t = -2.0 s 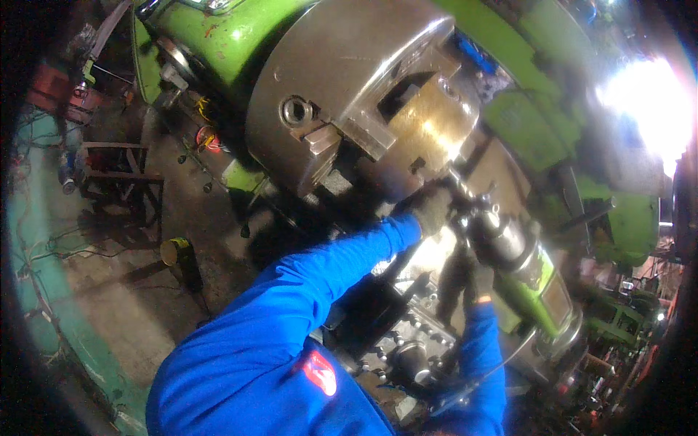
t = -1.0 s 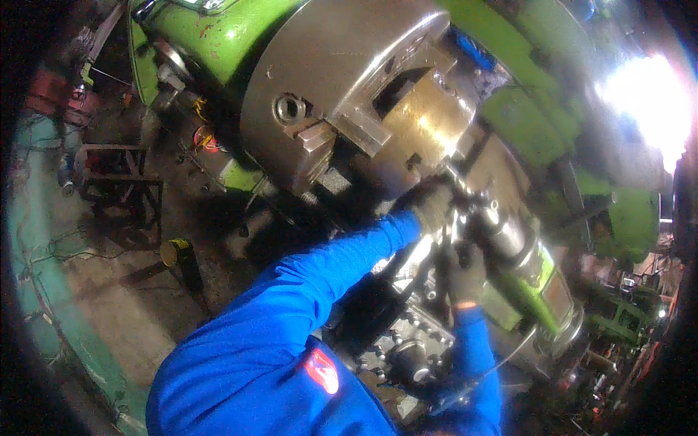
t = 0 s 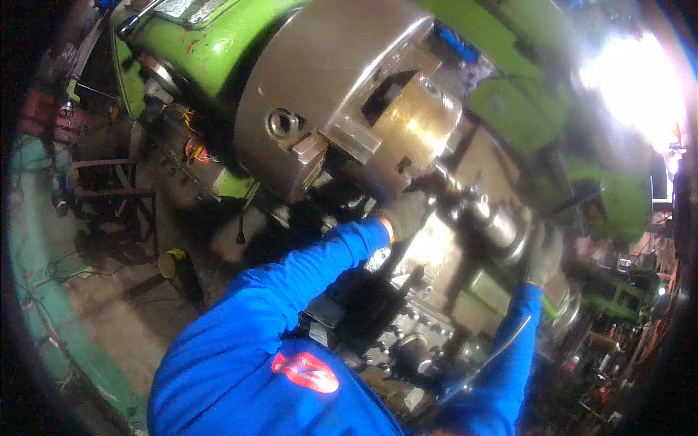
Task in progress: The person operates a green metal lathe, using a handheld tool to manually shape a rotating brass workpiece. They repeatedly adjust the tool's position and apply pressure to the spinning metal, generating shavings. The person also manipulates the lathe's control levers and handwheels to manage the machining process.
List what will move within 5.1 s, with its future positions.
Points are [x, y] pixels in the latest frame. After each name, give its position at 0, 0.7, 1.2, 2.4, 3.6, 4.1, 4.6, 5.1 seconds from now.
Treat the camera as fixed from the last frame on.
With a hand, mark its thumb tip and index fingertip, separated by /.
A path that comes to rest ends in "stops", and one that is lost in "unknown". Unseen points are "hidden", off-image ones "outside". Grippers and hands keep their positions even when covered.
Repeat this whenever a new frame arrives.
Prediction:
steel cylindrical holder with indicator arm: [472, 202] [472, 202] [458, 198] [466, 201] [462, 201] stops
left hand: [413, 219]/[416, 212] [430, 248]/[431, 247] [429, 195]/[441, 196] [431, 200]/[436, 199] [425, 171]/[434, 179] [427, 193]/[430, 192] [429, 196]/[430, 191] [429, 189]/[430, 189]

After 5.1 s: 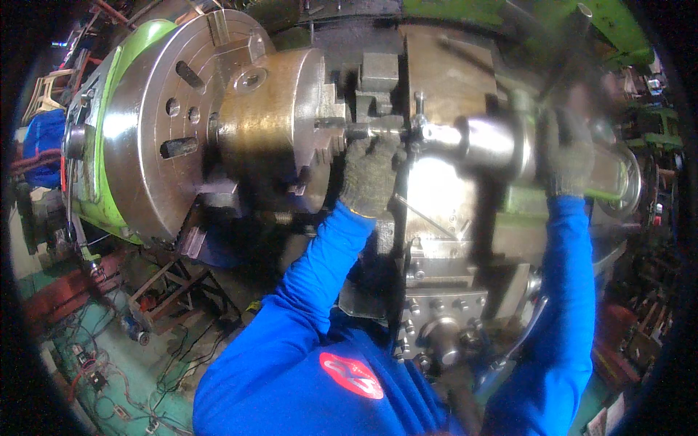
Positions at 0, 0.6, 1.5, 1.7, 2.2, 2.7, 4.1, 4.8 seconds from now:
left hand: [389, 141]/[392, 138] [387, 140]/[393, 143] [406, 155]/[408, 151] [412, 158]/[412, 151] [414, 163]/[417, 167] [382, 206]/[386, 204] [143, 139]/[129, 126] [136, 138]/[127, 130]
right hand: [549, 113]/[557, 105] [548, 114]/[555, 105] [553, 113]/[558, 109] [551, 112]/[554, 113] [552, 115]/[557, 112] [552, 113]/[557, 110] [379, 373]/[385, 369] [456, 159]/[414, 165]

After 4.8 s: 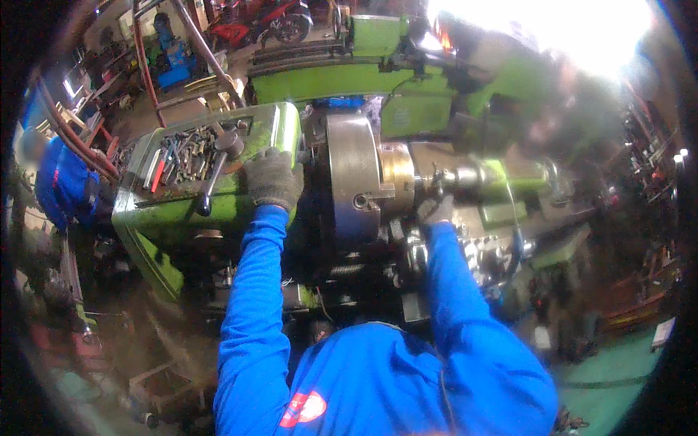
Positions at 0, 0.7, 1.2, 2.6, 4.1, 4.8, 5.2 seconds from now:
left hand: [299, 166]/[287, 160] [291, 165]/[283, 162] [294, 161]/[285, 164] [289, 160]/[282, 163] stops
right hand: [454, 195]/[436, 201] [447, 184]/[438, 185] [438, 186]/[446, 187] [434, 158]/[440, 153] [442, 178]/[448, 175] [442, 180]/[443, 178] [442, 182]/[442, 178]

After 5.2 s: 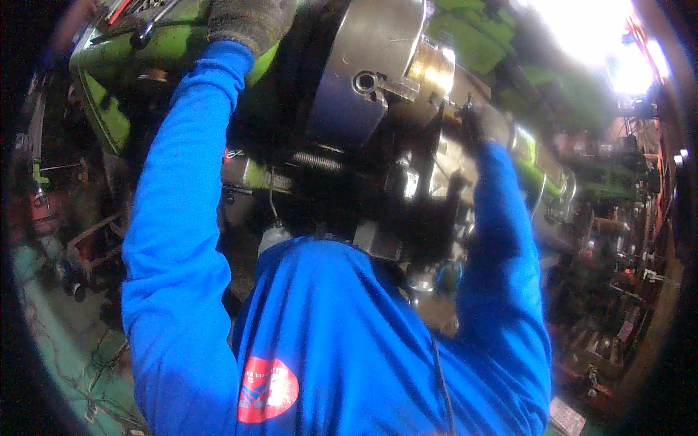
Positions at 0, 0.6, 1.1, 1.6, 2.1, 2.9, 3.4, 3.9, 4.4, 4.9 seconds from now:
steel cylindrical holder with indicator arm: [467, 113] [477, 119] stops
left hand: outside [289, 1]/outside [302, 11]/outside [275, 4]/outside [283, 6]/outside [281, 4]/outside [288, 1]/outside [294, 1]/outside [287, 0]/outside [285, 1]/outside
right hand: [468, 120]/[470, 116] [554, 146]/[556, 137] [560, 238]/[562, 232] [481, 196]/[480, 190] [447, 169]/[442, 169] [533, 128]/[521, 121] [513, 123]/[511, 119] [511, 135]/[518, 115] [504, 125]/[506, 116] [514, 85]/[515, 88]

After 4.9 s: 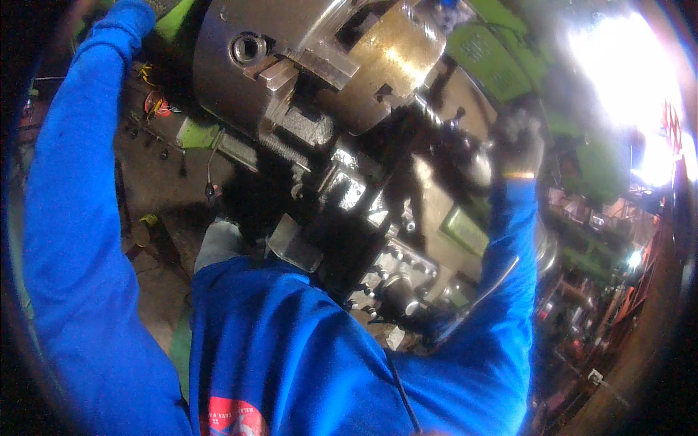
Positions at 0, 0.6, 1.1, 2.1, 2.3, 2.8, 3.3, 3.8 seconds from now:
steel cylindrical holder with indicator arm: [460, 136] [460, 139] [457, 140] [477, 147] [468, 143] [454, 136] [452, 140] [453, 143]
right hand: [525, 116]/[525, 120] [516, 121]/[512, 132] [502, 117]/[507, 101] [525, 210]/[511, 180] [495, 169]/[491, 161] [470, 145]/[477, 138] [468, 151]/[479, 146] [473, 138]/[485, 146]

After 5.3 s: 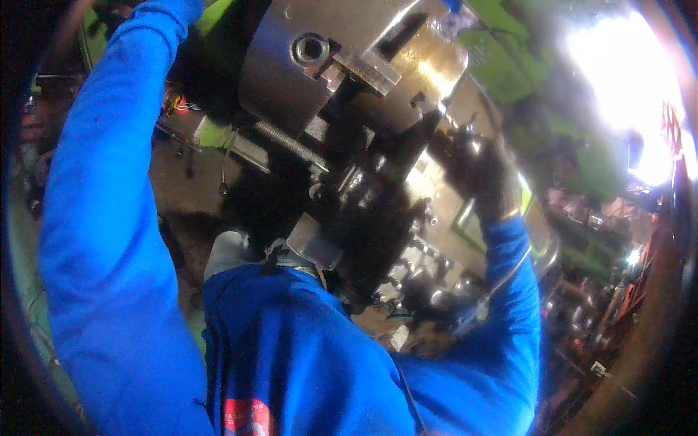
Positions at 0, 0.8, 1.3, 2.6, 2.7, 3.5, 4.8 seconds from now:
right hand: [480, 143]/[476, 144] [483, 160]/[491, 144] [486, 128]/[471, 138] [492, 158]/[497, 147] [490, 161]/[493, 149] [481, 162]/[484, 143] [514, 151]/[534, 133]

